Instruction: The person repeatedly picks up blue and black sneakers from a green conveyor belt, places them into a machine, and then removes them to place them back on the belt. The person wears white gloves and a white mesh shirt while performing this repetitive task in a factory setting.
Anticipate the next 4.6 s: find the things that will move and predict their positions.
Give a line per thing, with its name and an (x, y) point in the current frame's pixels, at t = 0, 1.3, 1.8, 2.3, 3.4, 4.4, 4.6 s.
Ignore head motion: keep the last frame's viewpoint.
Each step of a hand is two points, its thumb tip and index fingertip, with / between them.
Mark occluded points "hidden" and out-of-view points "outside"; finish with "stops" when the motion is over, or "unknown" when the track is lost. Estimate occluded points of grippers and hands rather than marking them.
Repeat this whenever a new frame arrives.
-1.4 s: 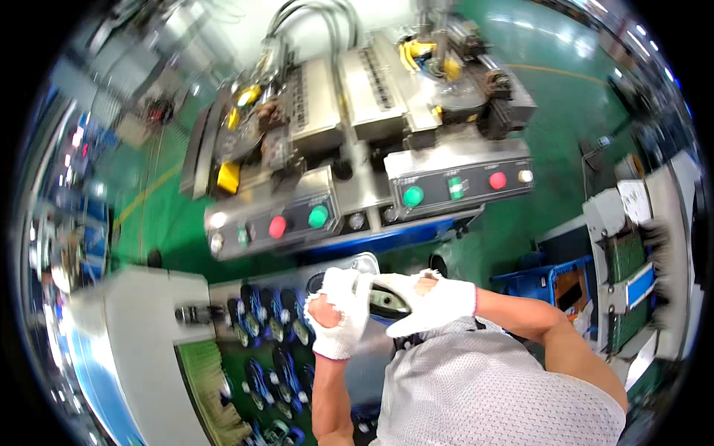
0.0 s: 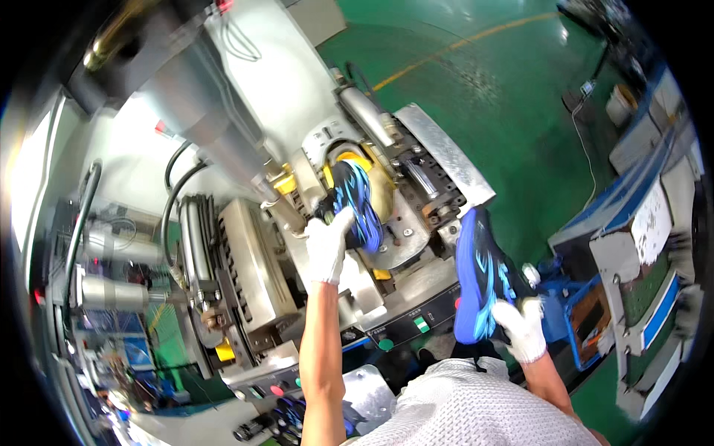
black and blue sneaker: (354, 205) outside outside (537, 389) hidden hidden hidden
black and blue sneaker: (321, 445) (321, 445) outside (576, 412) hidden hidden hidden
left hand: (352, 210)/(341, 203) outside outside (514, 395)/(514, 382) (357, 425)/(353, 425) outside outside
right hand: (492, 304)/(499, 272) (399, 365)/(363, 354) (393, 436)/(397, 416) (536, 388)/(539, 380) (526, 326)/(527, 312) (419, 376)/(416, 357) (379, 417)/(378, 401)

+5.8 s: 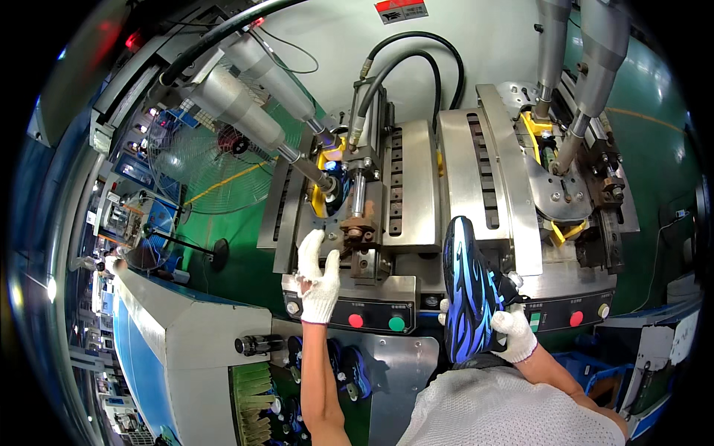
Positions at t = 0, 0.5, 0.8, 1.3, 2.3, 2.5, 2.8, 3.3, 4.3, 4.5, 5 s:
black and blue sneaker: (549, 154) (549, 154) (549, 154) (549, 154) (549, 154) (549, 154) (549, 154) (549, 154) (549, 154) (549, 154) (524, 173)
black and blue sneaker: (471, 290) (457, 273) (477, 290) (379, 233) (339, 196) (345, 187) (345, 187) hidden hidden hidden hidden
black and blue sneaker: (334, 185) (334, 185) (343, 175) (287, 271) (372, 377) stops
black and blue sneaker: (308, 441) (308, 441) (308, 441) (308, 441) (308, 441) (308, 441) (310, 436) (298, 408) (372, 413) (471, 393) (604, 337)
left hand: (332, 254)/(319, 233) (347, 219)/(338, 199) (352, 193)/(335, 180) (313, 287)/(288, 273) (387, 378)/(371, 376) (380, 382)/(362, 378) (339, 432)/(322, 440) (323, 410)/(306, 405) (400, 412)/(397, 410) (465, 372)/(467, 347) (529, 184)/(506, 175)
right hand: (491, 318)/(461, 287) (472, 311)/(470, 297) (487, 335)/(487, 332) (388, 244)/(391, 235) (337, 219)/(337, 200) (406, 310)/(385, 285) (417, 343)/(401, 310) (410, 381)/(398, 357) (406, 424)/(394, 403) (481, 386)/(488, 362) (588, 371)/(585, 352)

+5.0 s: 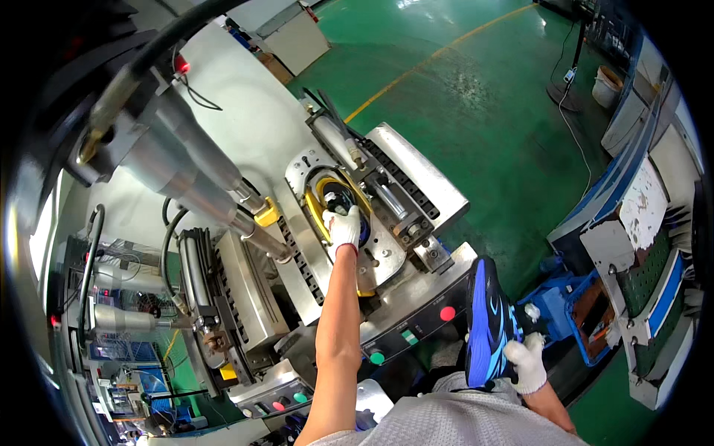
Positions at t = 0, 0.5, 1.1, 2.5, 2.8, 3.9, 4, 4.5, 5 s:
black and blue sneaker: (339, 205) (343, 268) (370, 408) (425, 389) (580, 329) hidden hidden hidden hidden
black and blue sneaker: (350, 425) (350, 425) (350, 425) (455, 401) (631, 377) hidden hidden hidden hidden
black and blue sneaker: (490, 321) (385, 259) (339, 204) hidden hidden hidden hidden hidden hidden
left hand: (355, 208)/(334, 212) (329, 289)/(314, 275) (384, 414)/(370, 419) (432, 413)/(412, 396) (579, 366)/(566, 335) outside outside outside outside
right hand: (504, 353)/(497, 331) (427, 262)/(437, 251) (347, 195)/(358, 188) (457, 399)/(467, 403) (613, 378)/(622, 370) (498, 331)/(500, 332) (482, 337)/(485, 339) (423, 388)/(424, 374) outside

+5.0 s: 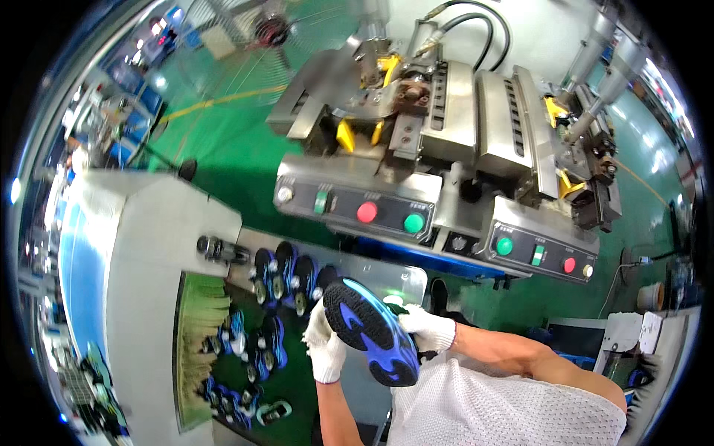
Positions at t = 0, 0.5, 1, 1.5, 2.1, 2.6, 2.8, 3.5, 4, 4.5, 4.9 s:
black and blue sneaker: hidden (425, 56) (425, 56) (425, 56) (389, 88) (329, 218) (350, 281) (345, 307) stops
black and blue sneaker: (371, 331) (508, 222) (495, 226) (495, 210) (499, 223) (361, 109) (399, 112) (362, 115) (353, 124) hidden hidden
mint green and black sneaker: (273, 413) (273, 413) (273, 413) (273, 413) (273, 413) (273, 413) (273, 413) (273, 413) (270, 415) (319, 371) (490, 288)
left hand: (345, 317)/(330, 296) (413, 254)/(409, 238) (375, 266)/(365, 250) (365, 133)/(367, 112) (377, 100)/(360, 90) (330, 255)/(306, 238) (360, 304)/(341, 293) (363, 320)/(341, 312) (278, 410)/(266, 414) (337, 371)/(333, 366) (481, 286)/(488, 253)
right hand: (394, 322)/(370, 315) (523, 248)/(497, 225) (513, 253)/(481, 232) (504, 232)/(488, 221) (516, 248)/(510, 242) (367, 100)/(368, 101) (394, 98)/(397, 94) (361, 115)/(364, 94) (429, 259)/(412, 223) (353, 392)/(344, 367) (493, 314)/(496, 292)

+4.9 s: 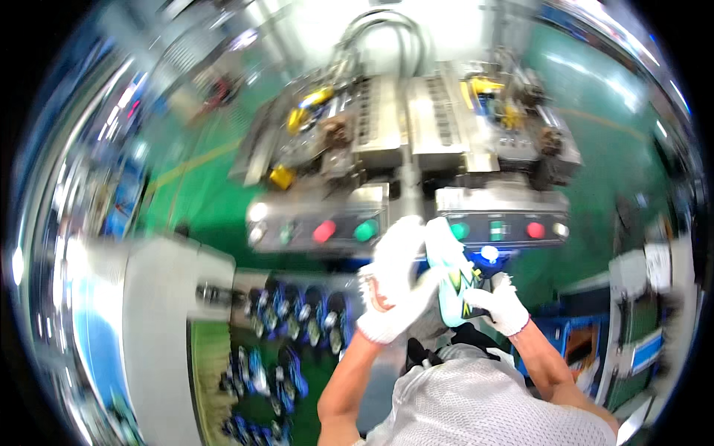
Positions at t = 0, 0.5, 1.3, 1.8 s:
black and blue sneaker: (488, 103) (488, 103) (500, 122) (378, 301)
mint green and black sneaker: (453, 271) (598, 215) (549, 152) (496, 124)
left hand: (434, 269)/(428, 233) (501, 141)/(482, 125) (482, 150)/(470, 130) (386, 323)/(363, 311)
right hand: (467, 297)/(469, 275) (600, 244)/(576, 227) (551, 170)/(548, 171) (486, 124)/(497, 127)

